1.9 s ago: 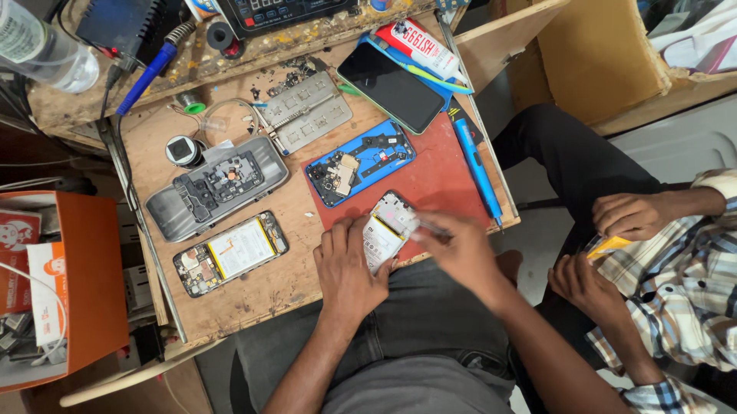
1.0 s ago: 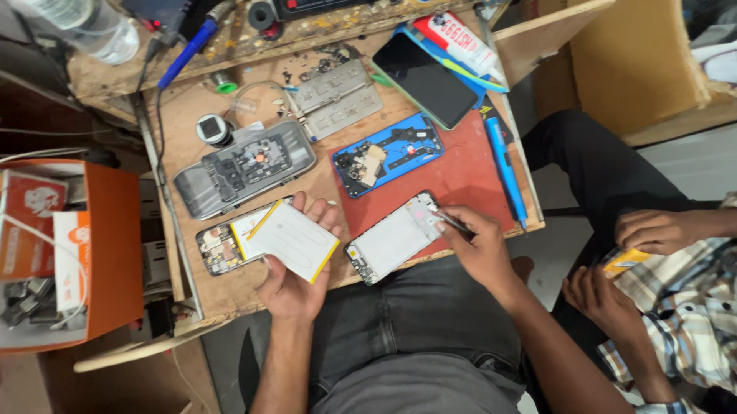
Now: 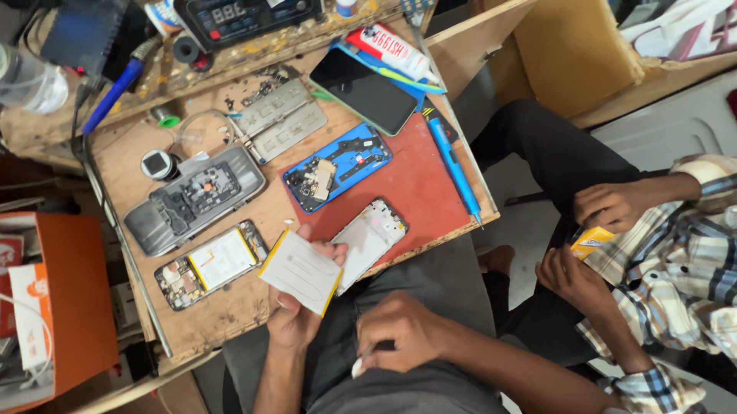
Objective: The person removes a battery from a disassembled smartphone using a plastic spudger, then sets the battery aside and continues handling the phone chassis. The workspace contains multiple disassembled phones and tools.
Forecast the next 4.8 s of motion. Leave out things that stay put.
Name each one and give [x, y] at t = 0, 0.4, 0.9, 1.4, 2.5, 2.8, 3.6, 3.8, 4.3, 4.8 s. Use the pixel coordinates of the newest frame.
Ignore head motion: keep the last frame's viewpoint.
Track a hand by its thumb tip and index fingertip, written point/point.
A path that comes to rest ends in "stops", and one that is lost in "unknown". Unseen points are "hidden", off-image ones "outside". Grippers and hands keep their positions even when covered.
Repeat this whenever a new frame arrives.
white battery with yellow edges: [302, 271] [392, 250] [492, 189] stops
silver phone chassis with black rim: [363, 243] [363, 243] [360, 243] [246, 270] [282, 286] [318, 292] [317, 292] [316, 286] [329, 266] [331, 267]
thin white-tipped spudger: [373, 352] [427, 258] [488, 197] [366, 271] [298, 251] [277, 244] stops
left hand: [286, 303]/[307, 228] [375, 263]/[372, 242] [373, 269]/[334, 228] [257, 304]/[267, 241] [260, 314]/[281, 277] [340, 310]/[328, 267] [334, 297]/[318, 270] [330, 290]/[321, 263] [333, 280]/[325, 266] [332, 280]/[329, 270]
right hand: [357, 370]/[359, 355] [398, 263]/[403, 255] [464, 194]/[472, 164] [367, 276]/[366, 268] [349, 326]/[339, 286] [356, 311]/[356, 298] [358, 302]/[349, 275] [358, 311]/[356, 282] [361, 302]/[356, 298] [362, 291]/[355, 295]

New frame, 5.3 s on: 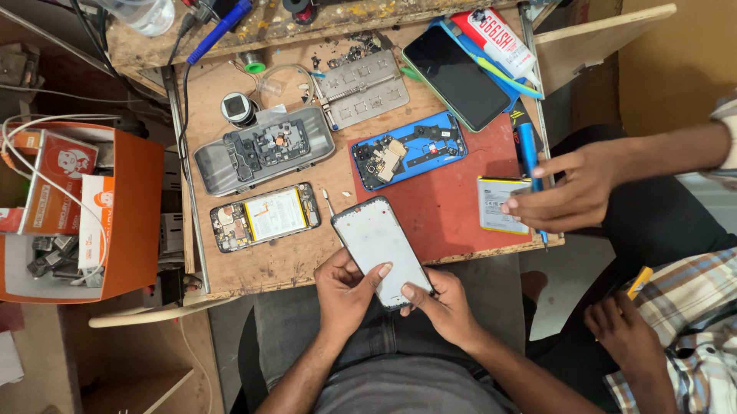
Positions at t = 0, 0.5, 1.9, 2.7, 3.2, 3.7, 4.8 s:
silver phone chassis with black rim: [382, 253] [429, 268] [434, 248] [431, 250] [437, 263] [426, 258] [429, 252]
left hand: [385, 263]/[376, 244] [427, 268]/[401, 180] [432, 236]/[431, 203] [428, 241]/[423, 211] [434, 244]/[435, 222] [424, 248]/[425, 229] [432, 244]/[421, 224]
right hand: [405, 287]/[397, 288] [437, 303]/[449, 305] [441, 265]/[441, 249] [441, 277]/[441, 263] [448, 285]/[452, 281] [435, 292]/[440, 286] [435, 278]/[445, 280]

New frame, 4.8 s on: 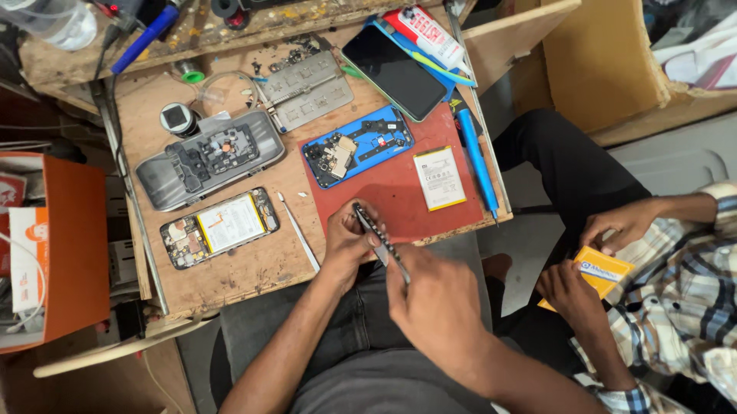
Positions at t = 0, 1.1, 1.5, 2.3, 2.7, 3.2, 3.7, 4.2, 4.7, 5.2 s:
silver phone chassis with black rim: [381, 241] [395, 249] [386, 226] [406, 234] [414, 238] [407, 225] [393, 220] [390, 222] [410, 206] [411, 224]
left hand: [384, 234]/[373, 217] [376, 237]/[376, 214] [334, 208]/[399, 190] unknown
right hand: [387, 264]/[397, 265] [409, 258]/[412, 246] [404, 205]/[405, 187] unknown

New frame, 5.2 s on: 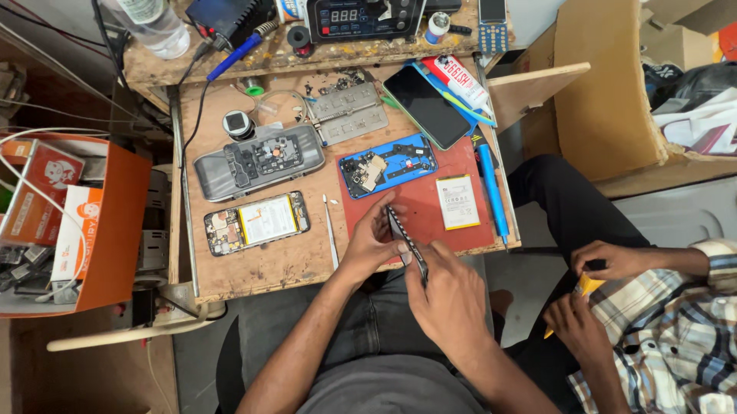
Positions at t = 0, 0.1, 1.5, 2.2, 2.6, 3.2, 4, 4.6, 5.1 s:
silver phone chassis with black rim: [407, 244] [405, 244] [404, 252] [401, 249] [404, 251] [406, 250] [381, 212] [398, 230] [393, 233]
left hand: [411, 249]/[395, 192] [409, 247]/[397, 196] [403, 242]/[394, 211] [403, 243]/[390, 212] [404, 249]/[394, 205] [405, 251]/[395, 202] [371, 218]/[374, 215] [383, 229]/[357, 183] [382, 228]/[356, 180]
right hand: [412, 260]/[415, 244] [410, 257]/[414, 243] [411, 258]/[418, 247] [411, 255]/[416, 243] [410, 258]/[415, 242] [411, 257]/[414, 241] [433, 252]/[439, 220] [412, 266]/[414, 255] [408, 270]/[406, 267]

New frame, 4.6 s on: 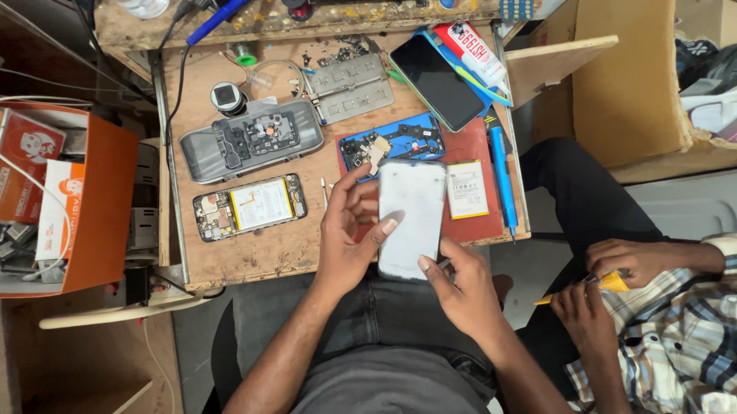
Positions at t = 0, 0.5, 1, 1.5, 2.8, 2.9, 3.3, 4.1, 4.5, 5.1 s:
silver phone chassis with black rim: [410, 221] [404, 224] [401, 225] [421, 251] [410, 257] [411, 264] [414, 259] [440, 245] [419, 234] [405, 237]
left hand: [394, 221]/[367, 168] [393, 220]/[366, 165] [400, 229]/[358, 162] [423, 260]/[389, 179] [412, 253]/[398, 216] [410, 254]/[396, 217] [409, 252]/[394, 216] [364, 213]/[392, 212] [380, 177]/[453, 194] [365, 191]/[395, 210]
right hand: [423, 259]/[425, 247] [419, 263]/[417, 259] [419, 271]/[425, 263] [430, 266]/[437, 264] [419, 279]/[421, 270] [420, 280]/[421, 273] [419, 280]/[424, 263] [472, 245]/[479, 233] [453, 220]/[462, 195] [372, 201]/[389, 201]

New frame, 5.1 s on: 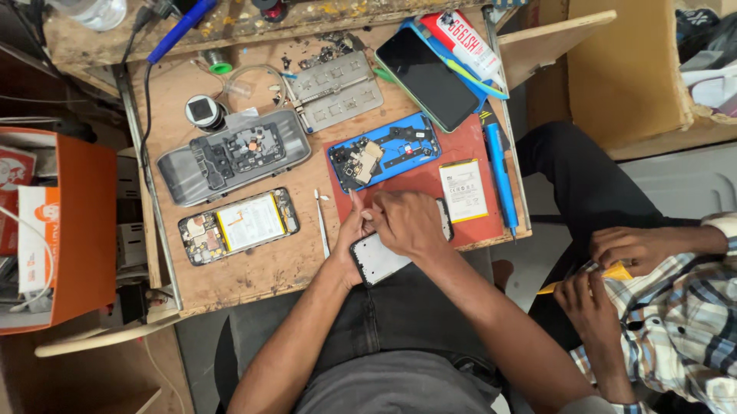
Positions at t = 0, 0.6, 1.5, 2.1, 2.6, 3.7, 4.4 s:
left hand: [354, 196]/[387, 213] [354, 202]/[393, 211] [345, 205]/[383, 213] [339, 198]/[399, 206] [351, 196]/[417, 200] [349, 207]/[402, 206] [396, 221]/[380, 164]
right hand: [362, 211]/[380, 208] [368, 200]/[379, 205] [347, 208]/[362, 219] [369, 193]/[378, 193] [405, 196]/[409, 174] [379, 180]/[378, 180] [412, 298]/[425, 242]

